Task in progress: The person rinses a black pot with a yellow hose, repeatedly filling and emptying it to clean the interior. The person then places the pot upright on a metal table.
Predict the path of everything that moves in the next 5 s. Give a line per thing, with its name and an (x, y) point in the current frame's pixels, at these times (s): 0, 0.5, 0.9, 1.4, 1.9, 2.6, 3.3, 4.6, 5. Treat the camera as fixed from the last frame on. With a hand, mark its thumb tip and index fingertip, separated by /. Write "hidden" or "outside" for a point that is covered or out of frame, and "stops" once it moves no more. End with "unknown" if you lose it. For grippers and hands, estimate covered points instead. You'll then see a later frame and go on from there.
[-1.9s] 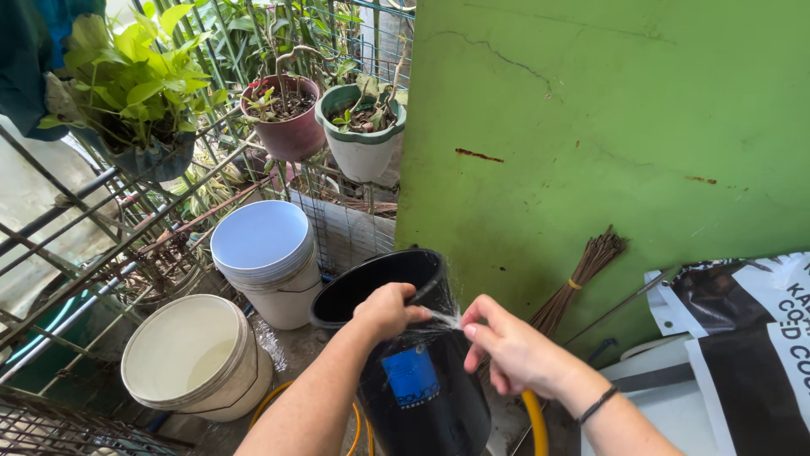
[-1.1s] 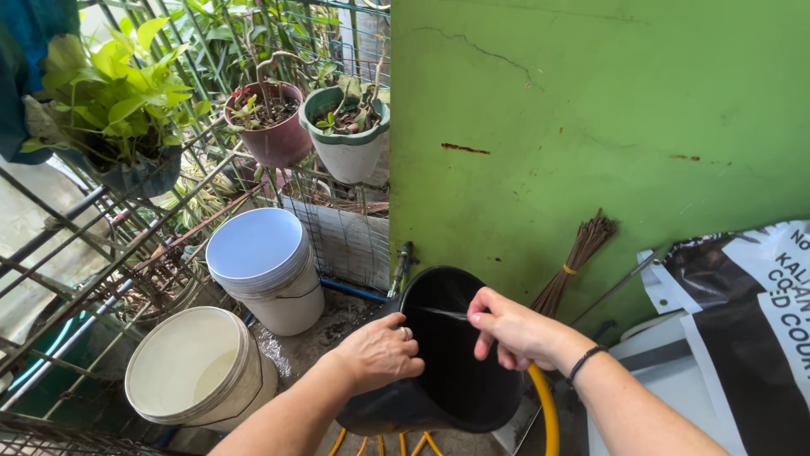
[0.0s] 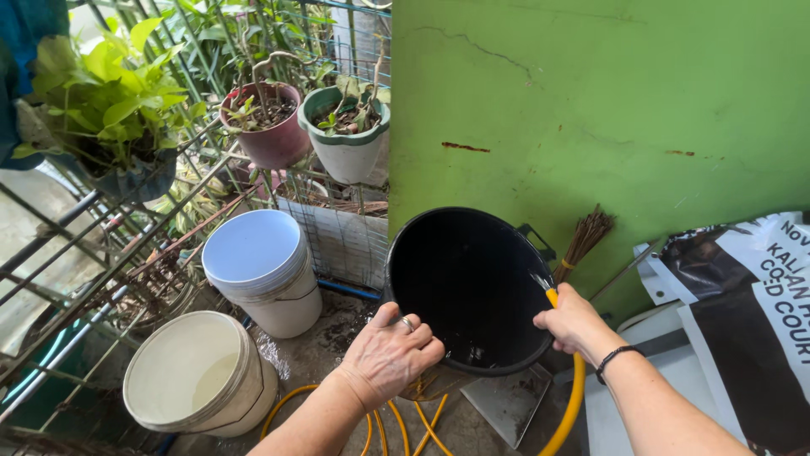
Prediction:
black plastic pot with blue label: (466, 298) (462, 308) (459, 326) (455, 329) (460, 351) (455, 354) (450, 331) (440, 335) (432, 329)
yellow hose: (576, 393) (574, 376) (573, 402) (513, 452) (567, 421) (541, 420) (553, 447) (566, 448) (581, 434)
left hand: (415, 365)/(424, 355) (398, 299)/(364, 287) (386, 321)/(377, 313) (401, 298)/(385, 296) (405, 308)/(389, 308) (410, 307)/(391, 314) (405, 292)/(386, 293) (398, 293)/(380, 295) (395, 289)/(376, 288)
right hand: (537, 318)/(554, 301) (537, 295)/(547, 276) (533, 286)/(528, 271) (439, 372)/(439, 366) (511, 313)/(510, 316) (484, 296)/(486, 297) (472, 370)/(472, 374) (482, 374)/(485, 378) (503, 365)/(506, 369)

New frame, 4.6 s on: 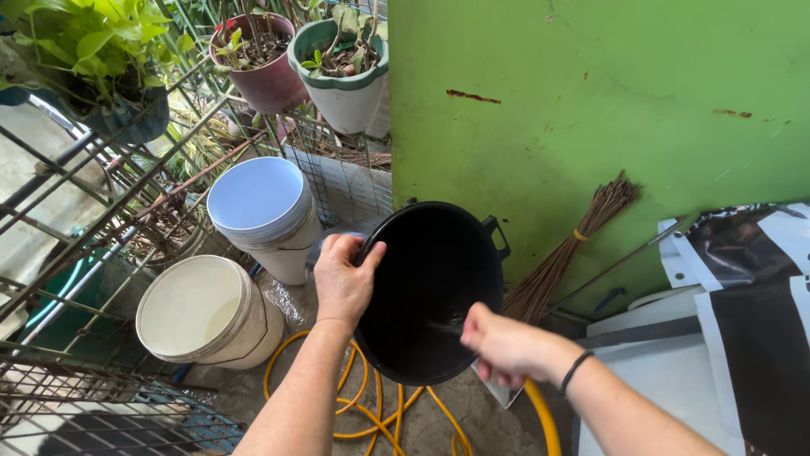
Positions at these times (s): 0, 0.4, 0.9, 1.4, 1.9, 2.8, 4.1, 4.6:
black plastic pot with blue label: (424, 291) (416, 285) (424, 285) (439, 298) (431, 295) (423, 320) (413, 301) (419, 311)
yellow hose: (544, 415) (563, 402) (523, 406) (550, 346) (521, 376) (469, 388) (463, 430) (447, 340)
left hand: (381, 245)/(363, 247) (378, 241)/(358, 239) (381, 241)/(362, 240) (375, 250)/(358, 258) (373, 250)/(357, 258) (371, 277)/(353, 283) (356, 275)/(340, 278) (364, 340)/(354, 331)
right hand: (466, 334)/(469, 338) (490, 326)/(494, 331) (430, 344)/(437, 347) (491, 260)/(495, 265) (450, 304)/(456, 307) (440, 343)/(434, 312) (415, 428)/(429, 376) (470, 368)/(462, 366)

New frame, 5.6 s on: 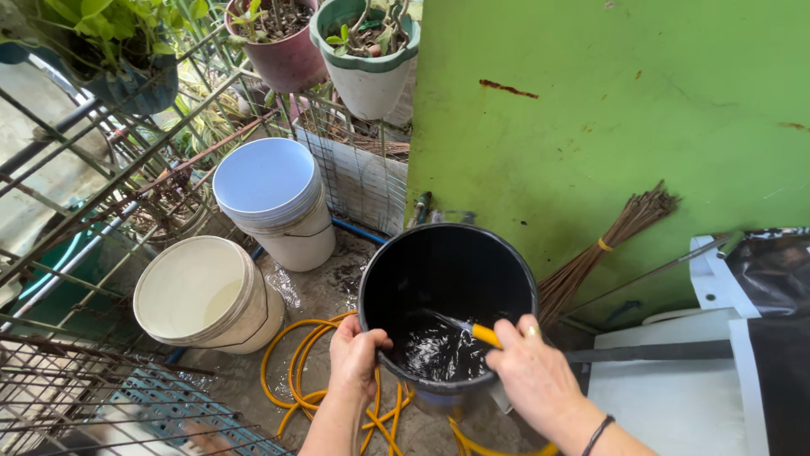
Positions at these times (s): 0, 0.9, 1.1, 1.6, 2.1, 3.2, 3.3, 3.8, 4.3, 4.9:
black plastic pot with blue label: (448, 310) (438, 337) (417, 339) (443, 272) (452, 145) (445, 376) (453, 381) (471, 295) (477, 244) (479, 238)
yellow hose: (486, 334) (540, 412) (556, 430) (566, 425) (544, 408) outside outside (553, 448) (572, 391) (600, 354)
left hand: (387, 336)/(369, 320) (474, 340)/(460, 328) (444, 306)/(425, 305) (324, 258)/(346, 262) (295, 209)/(334, 202) (378, 419)/(372, 416) (382, 421)/(375, 418) (406, 357)/(405, 355) (413, 329)/(411, 326) (392, 330)/(389, 325)
right hand: (507, 369)/(497, 367) (519, 319)/(482, 290) (499, 348)/(465, 325) (522, 324)/(522, 308) (508, 303)/(508, 286) (470, 370)/(450, 352) (489, 382)/(464, 364) (473, 322)/(464, 307) (553, 252)/(543, 241) (565, 233)/(584, 242)

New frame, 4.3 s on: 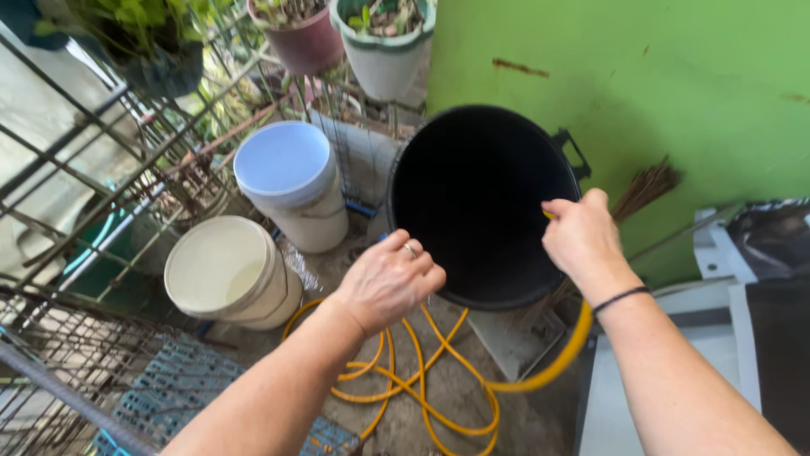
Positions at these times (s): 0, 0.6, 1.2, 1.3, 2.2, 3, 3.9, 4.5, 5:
black plastic pot with blue label: (483, 209) (484, 199) (471, 285) (475, 291) (458, 277) (471, 291) (469, 292) (465, 297) (458, 279)
yellow hose: (573, 348) (598, 310) (605, 351) (606, 358) (525, 401) (579, 417) (526, 372) (510, 367) (547, 390)
left hand: (423, 282)/(421, 280) (404, 278)/(401, 274) (400, 222)/(389, 203) (409, 225)/(397, 213) (400, 221)/(377, 214) (415, 242)/(397, 240) (417, 242)/(399, 240) (414, 247)/(396, 246) (400, 239)/(383, 241)
right hand: (557, 219)/(548, 209) (567, 197)/(585, 205) (552, 243)/(572, 256) (551, 250)/(567, 249) (484, 265)/(477, 244) (501, 309)/(490, 298) (461, 256)/(455, 236) (454, 254)/(450, 233) (450, 329)/(441, 318)

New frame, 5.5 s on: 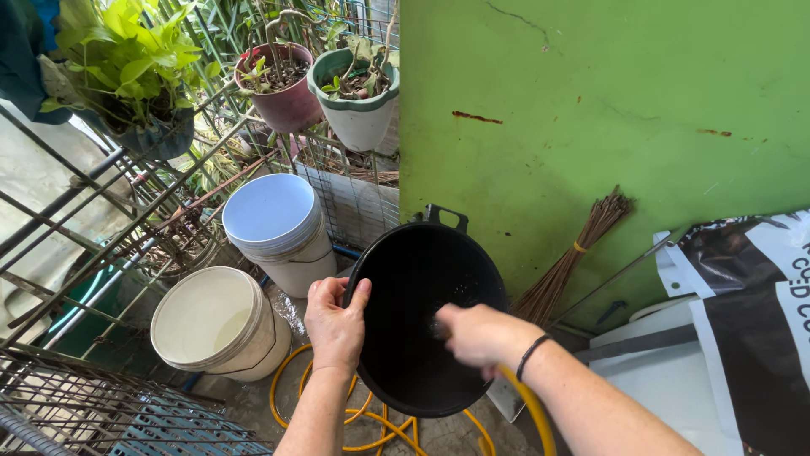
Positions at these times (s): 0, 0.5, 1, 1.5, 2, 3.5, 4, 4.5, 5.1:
black plastic pot with blue label: (424, 317) (422, 314) (432, 324) (432, 324) (435, 323) (451, 315) (428, 319) (459, 345) (412, 317)
yellow hose: (532, 405) (539, 448) (527, 407) (487, 403) outside outside outside (556, 439) (529, 454)
left hand: (367, 283)/(351, 288) (367, 281)/(350, 289) (374, 285)/(358, 292) (376, 286)/(360, 291) (378, 287)/(363, 291) (398, 277)/(387, 284) (388, 274)/(355, 272) (460, 346)/(448, 329) (420, 269)/(396, 279)
right hand: (457, 343)/(445, 330) (425, 363)/(411, 359) (476, 285)/(470, 274) (419, 296)/(415, 281) (449, 353)/(437, 338) (431, 442)/(441, 374) (469, 360)/(445, 343) (481, 341)/(459, 309) (468, 343)/(446, 313)

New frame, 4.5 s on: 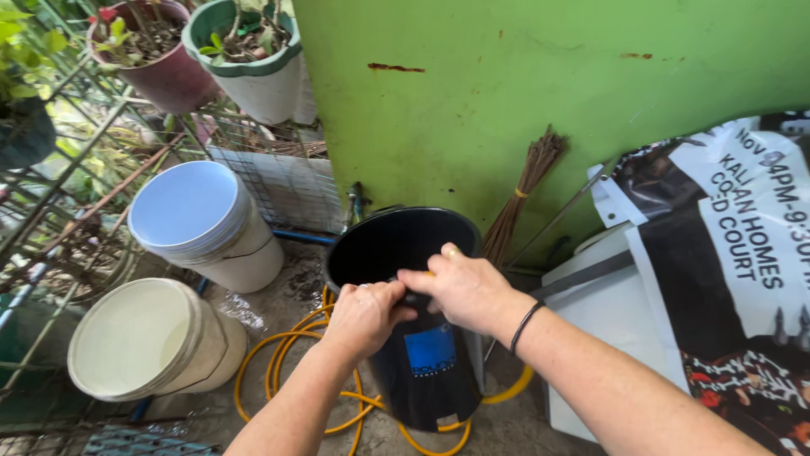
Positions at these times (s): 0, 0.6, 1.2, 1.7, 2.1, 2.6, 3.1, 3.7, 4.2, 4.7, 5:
black plastic pot with blue label: (411, 317) (361, 295) (372, 227) (360, 186) (297, 263) (341, 297) (350, 311) (357, 328) (343, 318) stops
yellow hose: (516, 386) (493, 408) (487, 377) (495, 368) (498, 357) (490, 364) (409, 328) (412, 372) (403, 381) (394, 353) (389, 361)
left hand: (414, 315)/(400, 300) (360, 244)/(337, 259) (240, 237)/(261, 246) (224, 229)/(248, 238) (320, 256)/(308, 245) (335, 344)/(337, 344) (366, 375)/(362, 377) (373, 396)/(373, 389) (403, 392)/(411, 399) (404, 361)/(398, 374) (400, 368)/(391, 386)
right hand: (434, 307)/(407, 279) (421, 312)/(393, 286) (439, 275)/(429, 243) (460, 263)/(452, 241) (445, 257)/(437, 236) (410, 303)/(389, 290) (408, 334)/(407, 325) (401, 358)/(409, 354) (380, 343)/(392, 340) (379, 318)/(384, 332) (371, 325)/(372, 351)

